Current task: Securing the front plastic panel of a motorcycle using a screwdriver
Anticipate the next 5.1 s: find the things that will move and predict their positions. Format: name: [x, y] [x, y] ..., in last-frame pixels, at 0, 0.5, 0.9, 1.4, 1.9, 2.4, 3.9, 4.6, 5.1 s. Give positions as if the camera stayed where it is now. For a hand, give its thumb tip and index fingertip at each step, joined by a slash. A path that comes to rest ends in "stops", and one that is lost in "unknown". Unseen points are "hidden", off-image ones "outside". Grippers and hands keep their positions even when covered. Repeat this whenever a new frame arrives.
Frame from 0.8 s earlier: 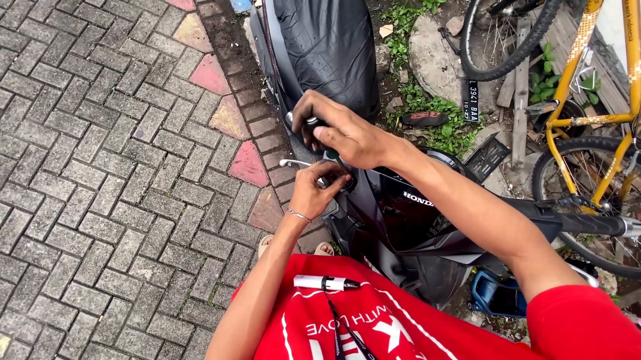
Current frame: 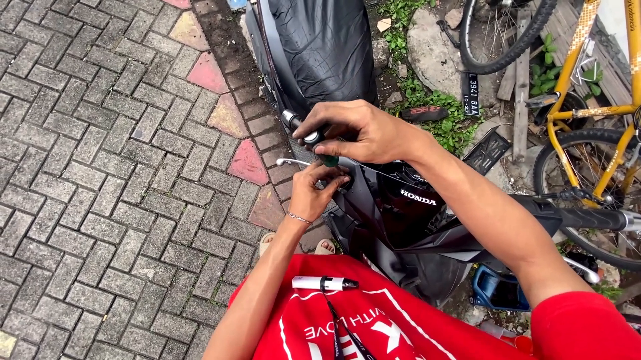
green and black screwdriver: [322, 150] [315, 152] [318, 155] [322, 150] [334, 154] [329, 158] [319, 159] [327, 154] [329, 161]
right hand: [314, 143]/[296, 133] [306, 137]/[282, 124] [305, 152]/[296, 135] [307, 149]/[288, 138] [313, 167]/[317, 137] [319, 151]/[299, 148] [315, 152]/[286, 138] [309, 173]/[307, 137] [310, 165]/[295, 160]

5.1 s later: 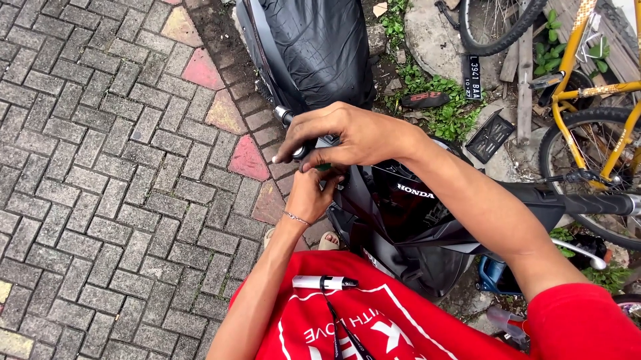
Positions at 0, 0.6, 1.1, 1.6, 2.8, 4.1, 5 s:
green and black screwdriver: [314, 160] [313, 156] [319, 160] [335, 147] [332, 142] [296, 171] [313, 164]
left hand: [342, 176]/[342, 177] [345, 177]/[341, 176] [348, 178]/[341, 178] [341, 169]/[340, 171] [350, 174]/[347, 171] [346, 170]/[338, 172] [344, 189]/[337, 176]
right hand: [296, 166]/[279, 161] [289, 170]/[288, 155] [303, 174]/[290, 148] [313, 146]/[288, 141] [314, 145]/[326, 117] [293, 160]/[274, 146] [309, 157]/[293, 139]

